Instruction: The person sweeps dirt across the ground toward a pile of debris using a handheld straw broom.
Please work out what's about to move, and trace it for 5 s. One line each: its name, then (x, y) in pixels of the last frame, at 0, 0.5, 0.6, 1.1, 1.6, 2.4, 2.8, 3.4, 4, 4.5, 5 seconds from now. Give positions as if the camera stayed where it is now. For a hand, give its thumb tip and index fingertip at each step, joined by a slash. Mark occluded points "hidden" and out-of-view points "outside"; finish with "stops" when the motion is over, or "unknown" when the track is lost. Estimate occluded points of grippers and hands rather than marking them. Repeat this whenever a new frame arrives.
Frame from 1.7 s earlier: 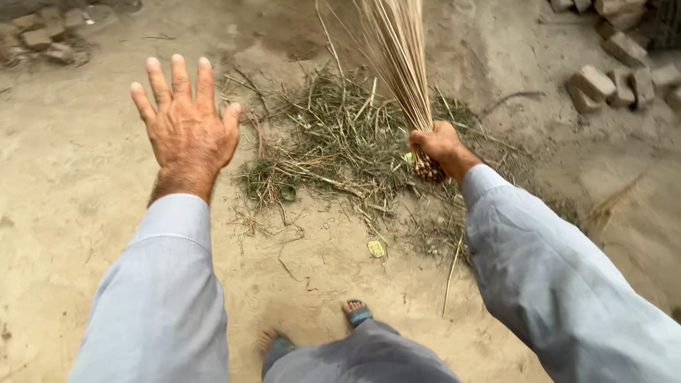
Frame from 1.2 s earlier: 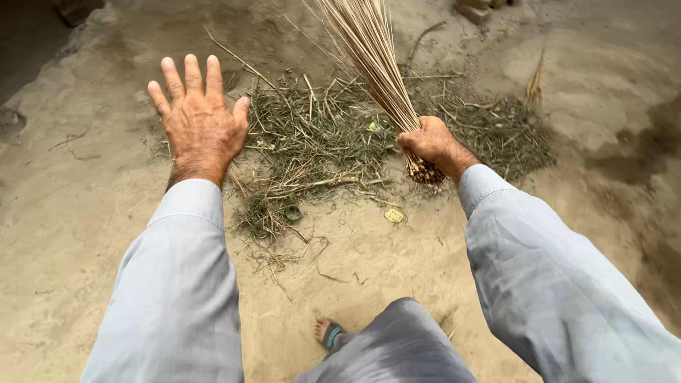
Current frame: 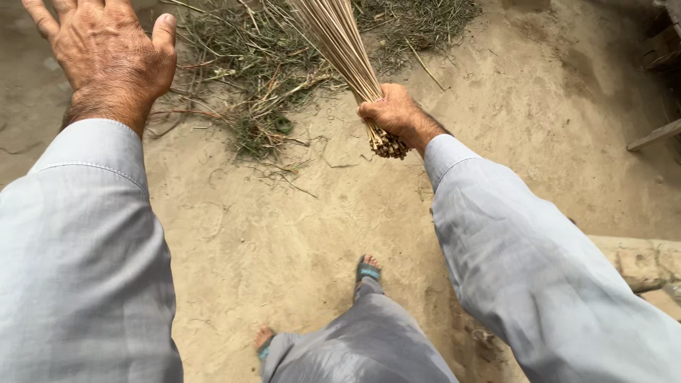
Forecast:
straw hand broom: (349, 59) (260, 97) (248, 94) (230, 172) (309, 140) (267, 156) (204, 160) (262, 120) (236, 158) (314, 143) (343, 164)
pile of grass and twigs: (293, 53) (293, 53) (293, 53) (293, 53) (255, 91) (233, 106) (245, 110) (258, 109) (254, 107) (265, 88) (274, 83)
left hand: (169, 17)/outside (52, 59)/outside (91, 58)/outside (182, 87)/(161, 57) (229, 127)/(218, 108) (201, 116)/(188, 98) (171, 120)/(160, 104) (187, 127)/(176, 113) (196, 133)/(187, 118) (204, 134)/(195, 119) (216, 136)/(209, 120)
right hand: (361, 110)/(363, 107) (283, 163)/(289, 156) (275, 172)/(283, 166) (259, 219)/(267, 217) (315, 176)/(324, 173) (254, 190)/(261, 187) (226, 198)/(230, 189) (269, 145)/(274, 142) (257, 195)/(265, 183) (317, 178)/(326, 175) (337, 198)/(346, 194)

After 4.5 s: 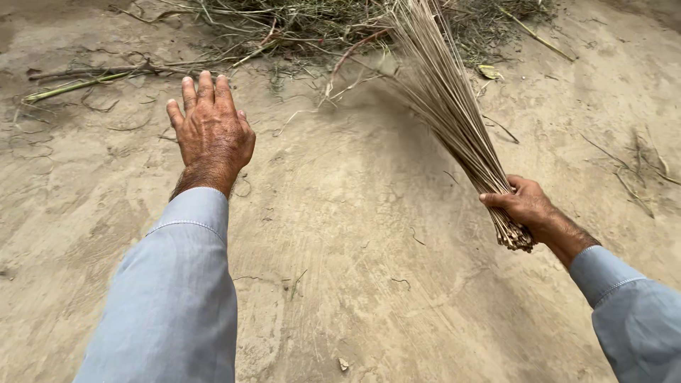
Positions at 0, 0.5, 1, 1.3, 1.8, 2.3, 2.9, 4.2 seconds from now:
straw hand broom: (460, 128) (539, 159) (456, 142) (566, 148) (588, 221) (451, 109) (294, 147) (191, 212)
pile of grass and twigs: (356, 27) (379, 9) stops
left hand: (237, 114)/(216, 77) (265, 119)/(249, 83) (306, 133)/(297, 94) (372, 142)/(373, 101) (367, 146)/(364, 110) (315, 127)/(299, 88) (217, 120)/(190, 91) outside
right hand: (483, 199)/(490, 193) (544, 235)/(556, 224) (473, 224)/(481, 204) (561, 215)/(584, 193) (550, 259)/(557, 260) (449, 190)/(472, 165) (372, 241)/(366, 196) (244, 274)/(251, 258)

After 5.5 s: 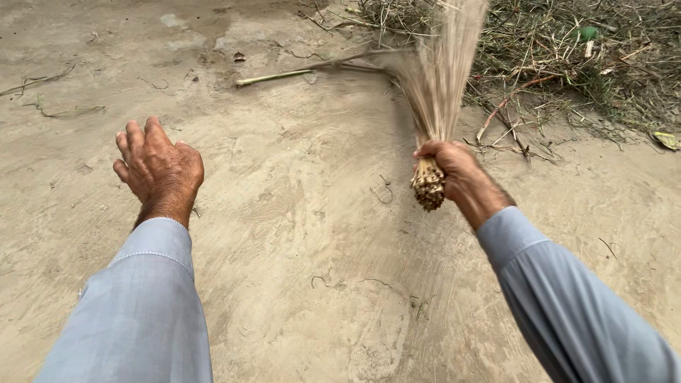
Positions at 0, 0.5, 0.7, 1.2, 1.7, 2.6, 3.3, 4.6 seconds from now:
straw hand broom: (436, 101) (432, 110) (379, 127) (559, 155) (531, 147) (666, 147) (527, 172) (353, 103)
pile of grass and twigs: (548, 59) (627, 47) (627, 47) (648, 46) (595, 91) stops
left hand: (179, 147)/(148, 121) (236, 130)/(213, 103) (256, 127)/(234, 98) (283, 129)/(264, 100) (301, 130)/(284, 102) (323, 135)/(308, 108) (313, 141)/(298, 114) (360, 164)/(341, 162)
right hand: (419, 153)/(422, 152) (424, 179)/(425, 171) (415, 225)/(408, 205) (529, 208)/(518, 212) (545, 226)/(533, 204) (673, 203)/(648, 176) (545, 227)/(536, 228) (505, 165)/(469, 179)

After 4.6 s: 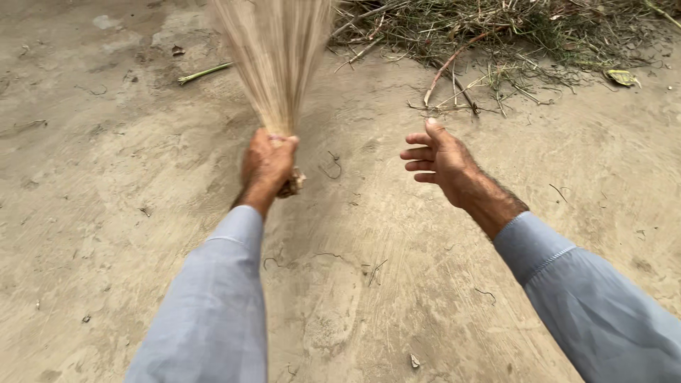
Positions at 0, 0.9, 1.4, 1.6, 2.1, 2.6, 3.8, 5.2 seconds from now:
straw hand broom: (277, 80) (271, 83) (60, 97) outside (136, 131) (192, 96) (262, 93) (293, 83)
left hand: (295, 141)/(278, 141) (264, 159)/(259, 157) (83, 196)/(48, 178) (29, 223)/outside (144, 198)/(145, 202) (191, 172)/(176, 158) (258, 166)/(245, 156) (316, 184)/(283, 162)
right hand: (433, 121)/(407, 141) (396, 144)/(381, 161) (393, 150)/(377, 167) (386, 156)/(374, 172) (367, 167)/(358, 178) (379, 169)/(369, 180) (388, 173)/(376, 184) (424, 164)/(445, 150)

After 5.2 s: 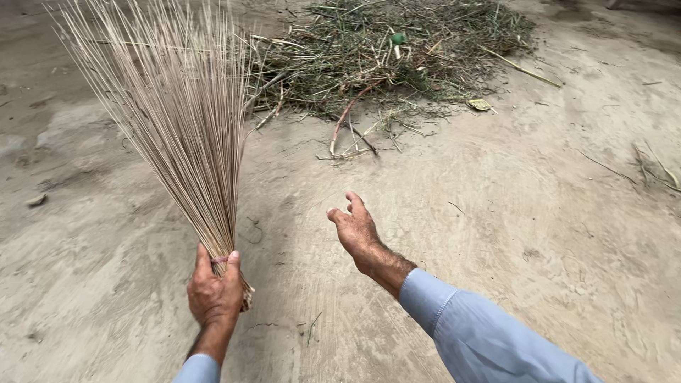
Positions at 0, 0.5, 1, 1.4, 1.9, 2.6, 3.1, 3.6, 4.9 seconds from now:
straw hand broom: (191, 165) (325, 232) (319, 147) (362, 156) (260, 194) (318, 120) (327, 55) (298, 86) (300, 92)
pile of grass and twigs: (378, 59) (378, 59) (376, 65) (392, 58) (424, 57) (382, 29) (337, 10) (294, 16) (391, 11)
left hand: (234, 256)/(196, 242) (299, 318)/(282, 288) (317, 197)/(305, 189) (368, 215)/(358, 207) (259, 262)/(227, 248) (319, 165)/(311, 164) (345, 91)/(342, 95) (317, 121)/(312, 124) (278, 109)/(277, 119)
right hand: (332, 213)/(350, 195) (340, 205)/(357, 191) (363, 201)/(374, 192) (395, 175)/(403, 166) (416, 178)/(413, 172) (435, 121)/(432, 114) (397, 62)/(404, 57) (293, 77)/(300, 69) (290, 103)/(270, 110)

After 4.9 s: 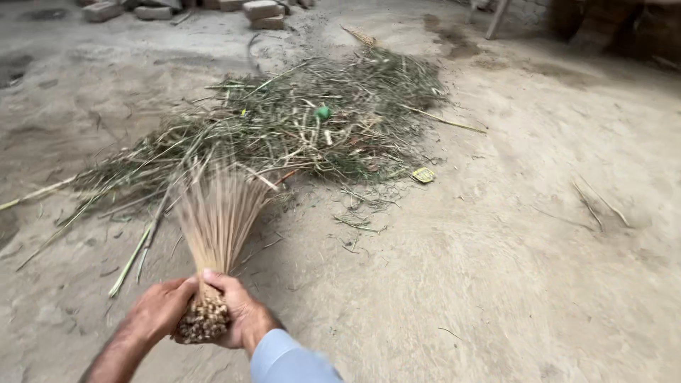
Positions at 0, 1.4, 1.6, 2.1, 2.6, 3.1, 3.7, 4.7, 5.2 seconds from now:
straw hand broom: (215, 245) (160, 253) (251, 270) (330, 249) (305, 148) (388, 227) (467, 173) (362, 195) (363, 218)
pile of grass and twigs: (303, 122) (219, 173) (228, 178) (265, 147) (253, 139) (249, 143) (260, 142) (244, 150) (196, 170)
left hand: (191, 281)/(193, 286) outside outside (67, 343)/(71, 329) (97, 357)/(93, 349) (123, 313)/(129, 302) (112, 321)/(121, 307) (57, 357)/(64, 336) (105, 329)/(111, 314)
right hand: (205, 271)/(178, 289) (161, 301)/(168, 290) (302, 335)/(308, 334) (358, 316)/(360, 309) (313, 188)/(311, 183) (439, 311)/(440, 281) (476, 227)/(477, 220) (393, 243)/(392, 244) (386, 288)/(385, 251)

